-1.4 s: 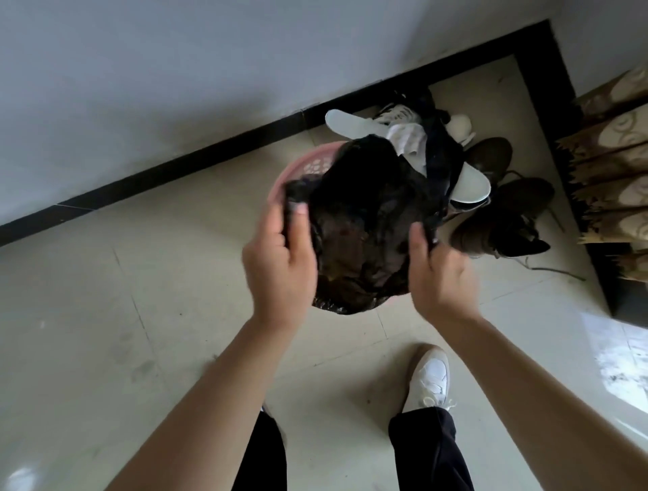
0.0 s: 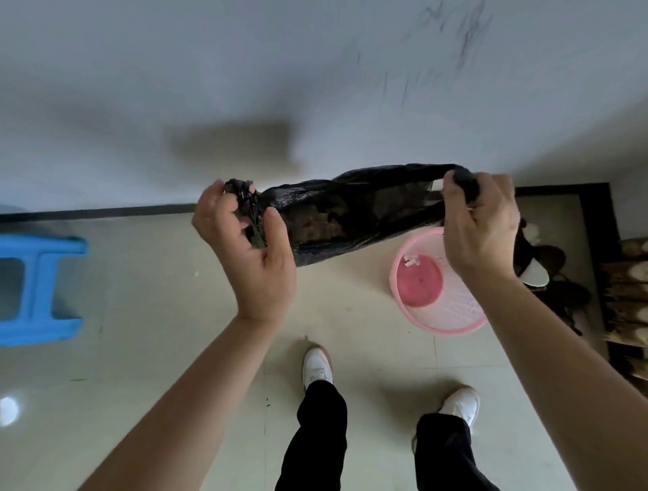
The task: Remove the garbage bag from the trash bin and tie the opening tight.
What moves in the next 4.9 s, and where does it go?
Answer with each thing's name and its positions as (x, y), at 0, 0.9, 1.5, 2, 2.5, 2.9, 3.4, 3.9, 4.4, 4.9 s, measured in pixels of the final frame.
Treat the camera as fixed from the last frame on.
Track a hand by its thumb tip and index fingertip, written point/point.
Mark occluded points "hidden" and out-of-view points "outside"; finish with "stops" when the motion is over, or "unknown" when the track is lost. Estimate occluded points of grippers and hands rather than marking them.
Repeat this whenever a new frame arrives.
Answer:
black garbage bag: (342, 214) (316, 274) (312, 270) (313, 272) (304, 283) (304, 288) (299, 294) (298, 298) (302, 296) (292, 293)
left hand: (266, 214)/(244, 196) (256, 273)/(249, 276) (286, 260)/(239, 243) (307, 234)/(304, 235) (283, 251)/(286, 243) (269, 245)/(277, 250) (291, 283)/(284, 281) (278, 265)/(279, 279) (276, 267)/(292, 264) (262, 260)/(269, 262)
right hand: (454, 174)/(451, 198) (363, 265)/(368, 265) (326, 276)/(359, 255) (336, 236)/(343, 225) (301, 256)/(308, 247) (300, 272)/(303, 268) (302, 270)/(306, 272) (293, 280)/(299, 274) (302, 247)/(299, 248) (290, 286)/(293, 284)

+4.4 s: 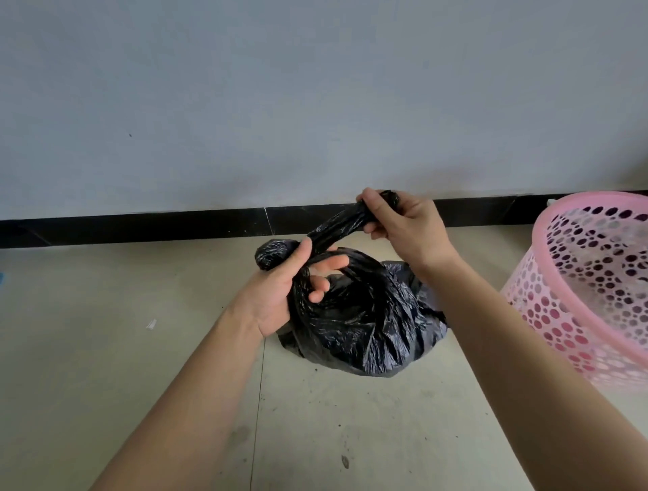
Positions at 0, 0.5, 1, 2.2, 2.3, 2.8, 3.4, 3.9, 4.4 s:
black garbage bag: (359, 319) (339, 312) (333, 313) (333, 320) (335, 317) (342, 306) (338, 311) (342, 301) (344, 308)
left hand: (310, 242)/(339, 251) (283, 234)/(297, 240) (300, 239)/(309, 253) (277, 229)/(273, 258) (279, 217)/(281, 255) (225, 268)/(245, 290) (314, 275)/(313, 256) (305, 261)/(310, 278) (271, 247)/(303, 258)
right hand: (368, 192)/(359, 205) (337, 289)/(341, 293) (327, 275)/(326, 249) (338, 234)/(331, 257) (348, 217)/(345, 239) (437, 257)/(422, 263) (360, 266)/(363, 260) (377, 243)/(376, 256) (370, 255)/(371, 268)

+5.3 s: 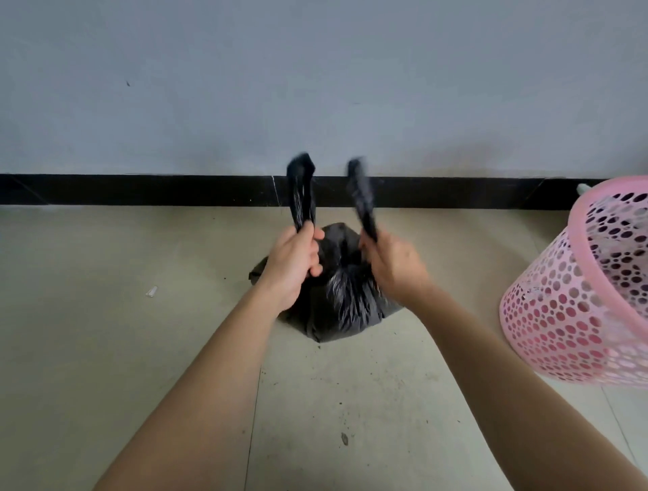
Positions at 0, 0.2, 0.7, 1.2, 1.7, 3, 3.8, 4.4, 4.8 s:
black garbage bag: (337, 286) (338, 298) (336, 293) (334, 292) (340, 300) (329, 281) (340, 293) (340, 304) (349, 314)
left hand: (309, 224)/(320, 237) (317, 270)/(322, 257) (292, 230)/(309, 235) (336, 265)/(339, 264) (320, 237)/(332, 247) (300, 224)/(291, 237) (294, 240)/(289, 243) (301, 235)/(307, 225) (302, 253)/(300, 244)
right hand: (362, 235)/(365, 247) (355, 264)/(365, 275) (345, 268)/(344, 267) (345, 251)/(341, 257) (346, 244)/(345, 251) (362, 261)/(396, 255) (348, 270)/(340, 262) (319, 257)/(319, 256) (329, 274)/(336, 270)

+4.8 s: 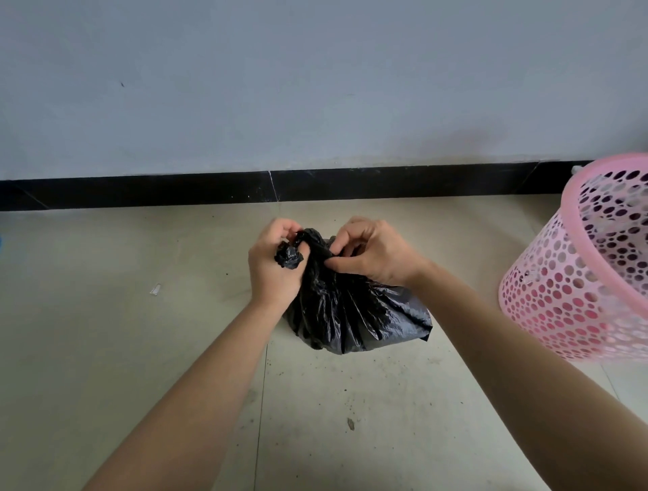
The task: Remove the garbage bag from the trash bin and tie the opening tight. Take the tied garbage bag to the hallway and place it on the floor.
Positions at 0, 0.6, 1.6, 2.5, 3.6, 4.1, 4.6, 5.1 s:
black garbage bag: (349, 301) (355, 300) (345, 312) (343, 317) (345, 317) (345, 317) (349, 310) (345, 303)
left hand: (301, 243)/(299, 235) (333, 251)/(319, 239) (312, 252)/(305, 240) (313, 270)/(303, 266) (325, 275)/(333, 250) (325, 275)/(323, 259) (307, 270)/(302, 267) (294, 267)/(289, 259)
right hand: (328, 263)/(335, 259) (353, 255)/(353, 246) (338, 244)/(336, 252) (348, 259)/(350, 261) (353, 264)/(351, 263) (347, 273)/(341, 267) (372, 250)/(371, 253) (366, 263)/(365, 264)

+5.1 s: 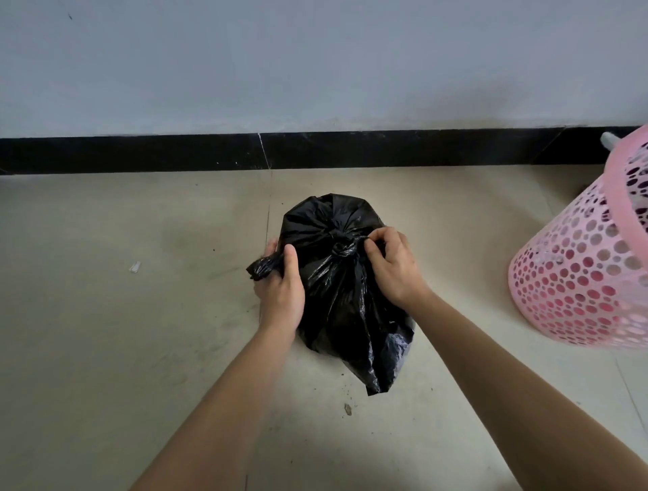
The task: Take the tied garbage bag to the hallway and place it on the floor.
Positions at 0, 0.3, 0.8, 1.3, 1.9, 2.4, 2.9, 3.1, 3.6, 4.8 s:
black garbage bag: (344, 285) (330, 287) hidden hidden hidden hidden hidden hidden hidden hidden
left hand: (288, 246)/(282, 237) (273, 270)/(280, 262) unknown

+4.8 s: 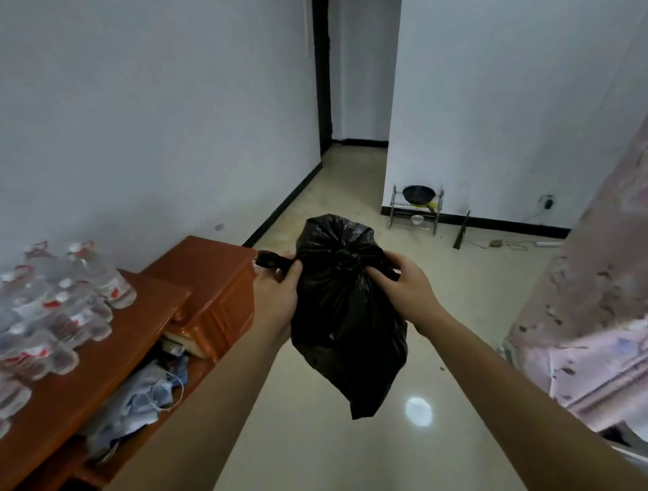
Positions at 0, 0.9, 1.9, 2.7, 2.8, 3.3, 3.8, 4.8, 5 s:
black garbage bag: (346, 309) (321, 125) (328, 91) (332, 87) (333, 91) (332, 127) (326, 150) (329, 142) (329, 142)
left hand: (299, 263)/(300, 259) (306, 130)/(306, 129) (319, 100)/(318, 99) (325, 94)/(324, 93) (324, 97)/(324, 97) (323, 130)/(323, 130) (319, 150)/(317, 152) (332, 90)/(331, 89) (342, 71)/(342, 67)
right hand: (367, 268)/(375, 253) (333, 129)/(332, 127) (337, 98)/(337, 102) (339, 92)/(339, 94) (338, 96)/(338, 98) (336, 132)/(336, 135) (331, 155)/(331, 156) (349, 90)/(352, 88) (357, 73)/(362, 71)

